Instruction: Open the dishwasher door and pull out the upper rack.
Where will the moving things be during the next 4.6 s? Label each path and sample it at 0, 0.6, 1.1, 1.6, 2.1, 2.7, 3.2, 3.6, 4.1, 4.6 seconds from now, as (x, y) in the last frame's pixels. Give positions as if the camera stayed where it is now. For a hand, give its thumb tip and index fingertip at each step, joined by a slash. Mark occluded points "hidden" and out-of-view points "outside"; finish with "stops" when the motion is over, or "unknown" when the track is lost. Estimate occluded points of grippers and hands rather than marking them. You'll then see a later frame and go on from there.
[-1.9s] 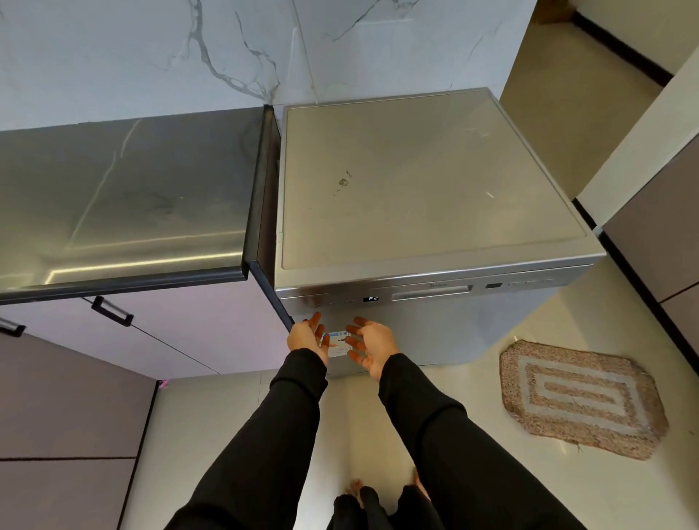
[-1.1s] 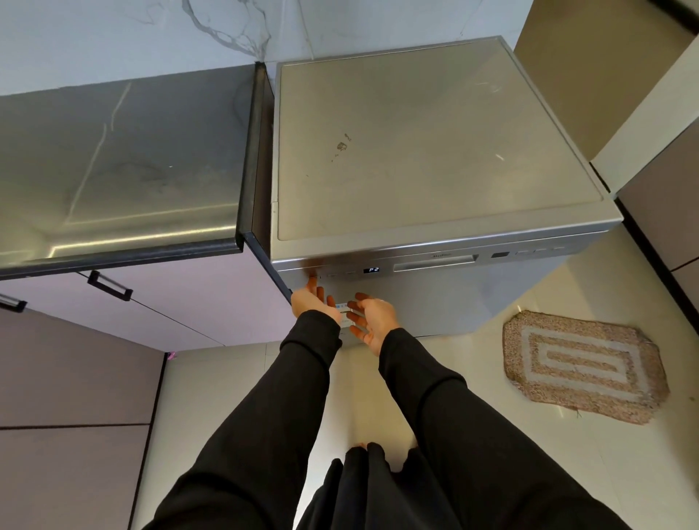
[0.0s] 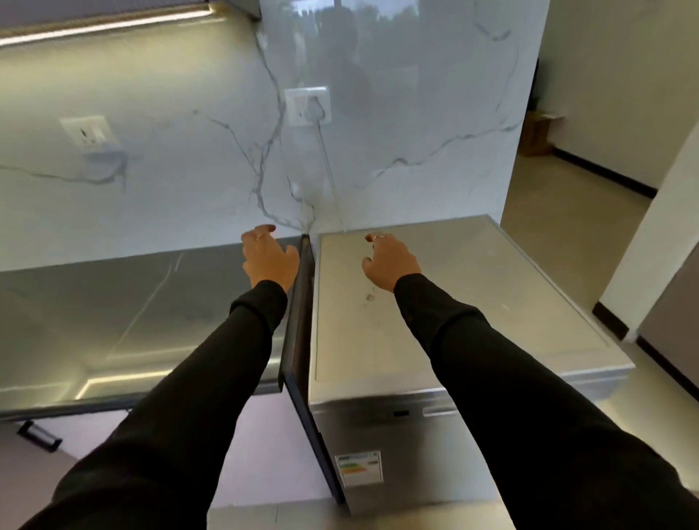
stainless steel dishwasher door: (435, 448) (435, 448) (435, 448) (435, 448) (435, 448) (435, 448) (435, 448) (435, 448) (451, 449) (451, 447)
left hand: (287, 246)/(272, 229) (306, 171)/(294, 129) (299, 144)/(293, 108) (296, 134)/(292, 107) (358, 251)/(341, 241) (377, 390)/(382, 390) (430, 425)/(431, 423) (439, 398)/(447, 390) (435, 388)/(442, 387) (430, 384)/(440, 392)
right hand: (368, 257)/(370, 237) (356, 156)/(351, 114) (342, 139)/(336, 103) (339, 140)/(337, 113) (391, 258)/(389, 253) (486, 382)/(485, 371) (501, 416)/(492, 415) (508, 390)/(489, 385) (514, 382)/(488, 382) (491, 379)/(479, 386)

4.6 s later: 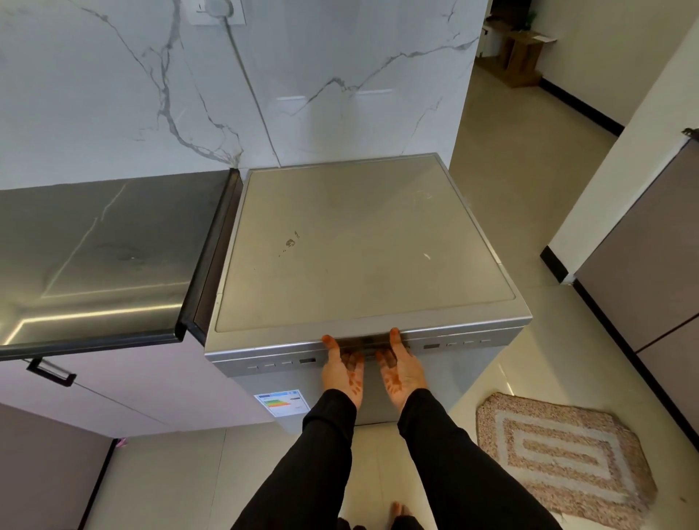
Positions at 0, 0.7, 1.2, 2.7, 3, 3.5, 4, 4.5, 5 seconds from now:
stainless steel dishwasher door: (372, 385) (369, 387) (366, 393) (389, 515) (388, 525) (388, 526) (388, 526) outside outside
left hand: (331, 336)/(346, 342) (334, 336)/(351, 343) (341, 358)/(355, 364) outside unknown
right hand: (390, 332)/(385, 337) (382, 339)/(371, 341) (380, 358)/(379, 364) outside outside unknown

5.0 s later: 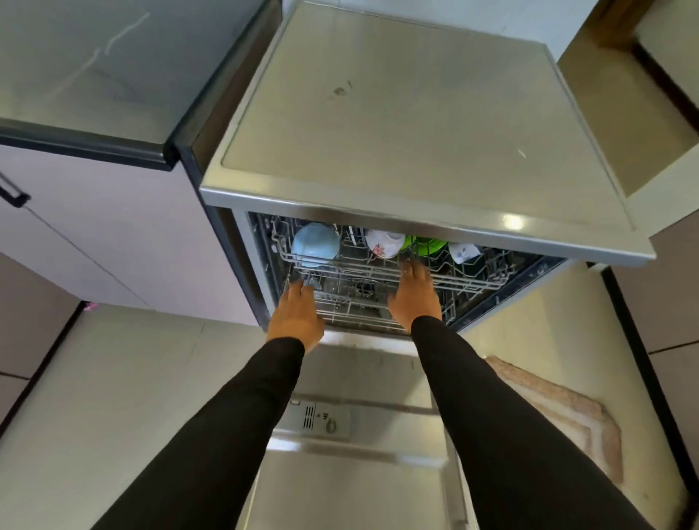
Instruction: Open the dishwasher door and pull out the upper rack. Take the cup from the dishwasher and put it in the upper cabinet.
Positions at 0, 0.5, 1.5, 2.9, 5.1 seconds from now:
upper wire dish rack: (388, 260) (384, 264) (379, 306) (379, 342) (389, 333)
white cup with red flowers: hidden hidden (439, 262) (439, 262) (402, 243)
left hand: (318, 314)/(307, 279) (328, 275)/(330, 264) (307, 375)/(317, 376) (293, 448)/(310, 442) (331, 256)/(318, 237)
right hand: (395, 292)/(406, 256) (397, 281)/(402, 276) (406, 389)/(399, 380) (410, 468)/(404, 454) (427, 246)/(467, 253)

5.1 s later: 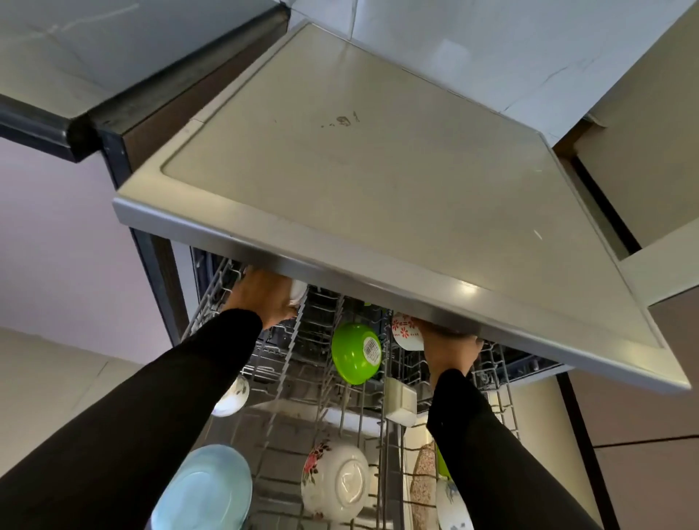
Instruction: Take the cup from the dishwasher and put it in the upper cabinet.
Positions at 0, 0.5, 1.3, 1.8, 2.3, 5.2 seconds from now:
white cup with dark lattice pattern: (291, 291) (113, 495) hidden hidden hidden hidden
white cup with red flowers: (411, 332) outside hidden hidden hidden hidden
left hand: (294, 311)/(283, 284) (239, 441)/(197, 307) unknown
right hand: (414, 319)/(455, 332) (373, 411)/(409, 418) unknown

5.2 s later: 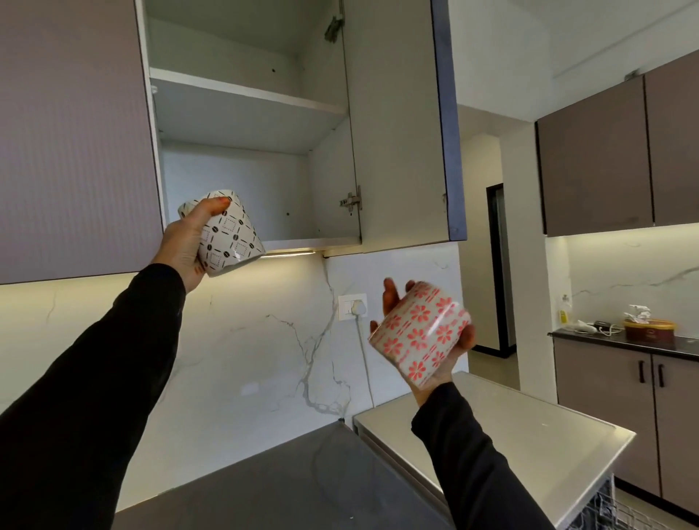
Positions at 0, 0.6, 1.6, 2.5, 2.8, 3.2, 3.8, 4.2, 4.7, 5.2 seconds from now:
white cup with dark lattice pattern: (225, 233) (200, 205) (216, 218) (208, 223) (209, 223) (219, 228) hidden hidden hidden hidden
white cup with red flowers: (419, 333) (287, 230) (262, 219) (253, 222) (255, 222) (265, 227) hidden hidden hidden hidden
left hand: (229, 204)/(232, 209) (219, 178)/(206, 186) (228, 199)/(222, 209) (229, 209)/(198, 215) (224, 207)/(190, 211) (235, 241)/(211, 240) (356, 380)/(356, 374) (497, 476)/(509, 474) outside outside
right hand: (427, 310)/(379, 287) (276, 208)/(279, 217) (245, 198)/(257, 210) (234, 208)/(250, 218) (246, 215)/(274, 212) (314, 271)/(325, 260) (509, 475)/(495, 467) outside outside outside

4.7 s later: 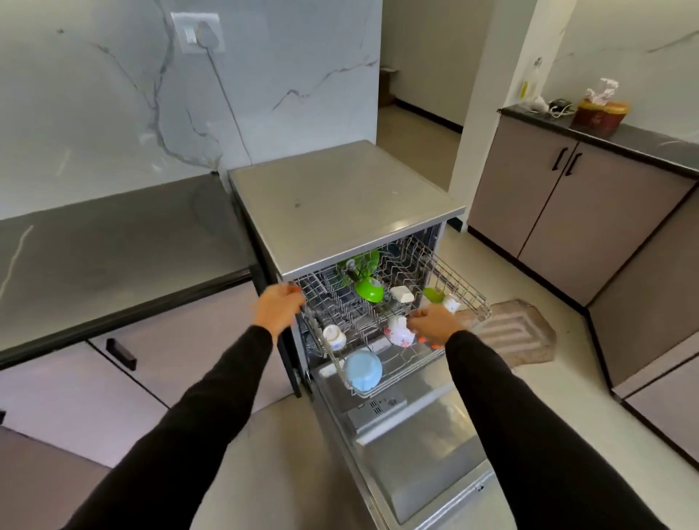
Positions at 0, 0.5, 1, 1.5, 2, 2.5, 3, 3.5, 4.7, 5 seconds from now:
small white teacup with blue flowers: (334, 338) (334, 338) (334, 338) (340, 326) (342, 318) (344, 305) (266, 322) outside outside outside
small white teacup with blue flowers: (450, 305) (450, 305) (450, 305) (445, 306) (450, 312) (442, 297) (413, 265) (214, 229) outside outside
left hand: (301, 300)/(306, 297) (342, 321)/(327, 319) (341, 337)/(335, 314) (345, 335)/(335, 319) (353, 321)/(334, 309) (357, 305)/(333, 295) (271, 312)/(253, 313) outside outside outside
right hand: (415, 326)/(417, 337) (430, 320)/(435, 322) (464, 301)/(465, 290) (445, 291)/(443, 283) (451, 305)/(444, 299) (449, 308)/(445, 292) (417, 262)/(413, 262) (203, 210)/(206, 213) outside outside

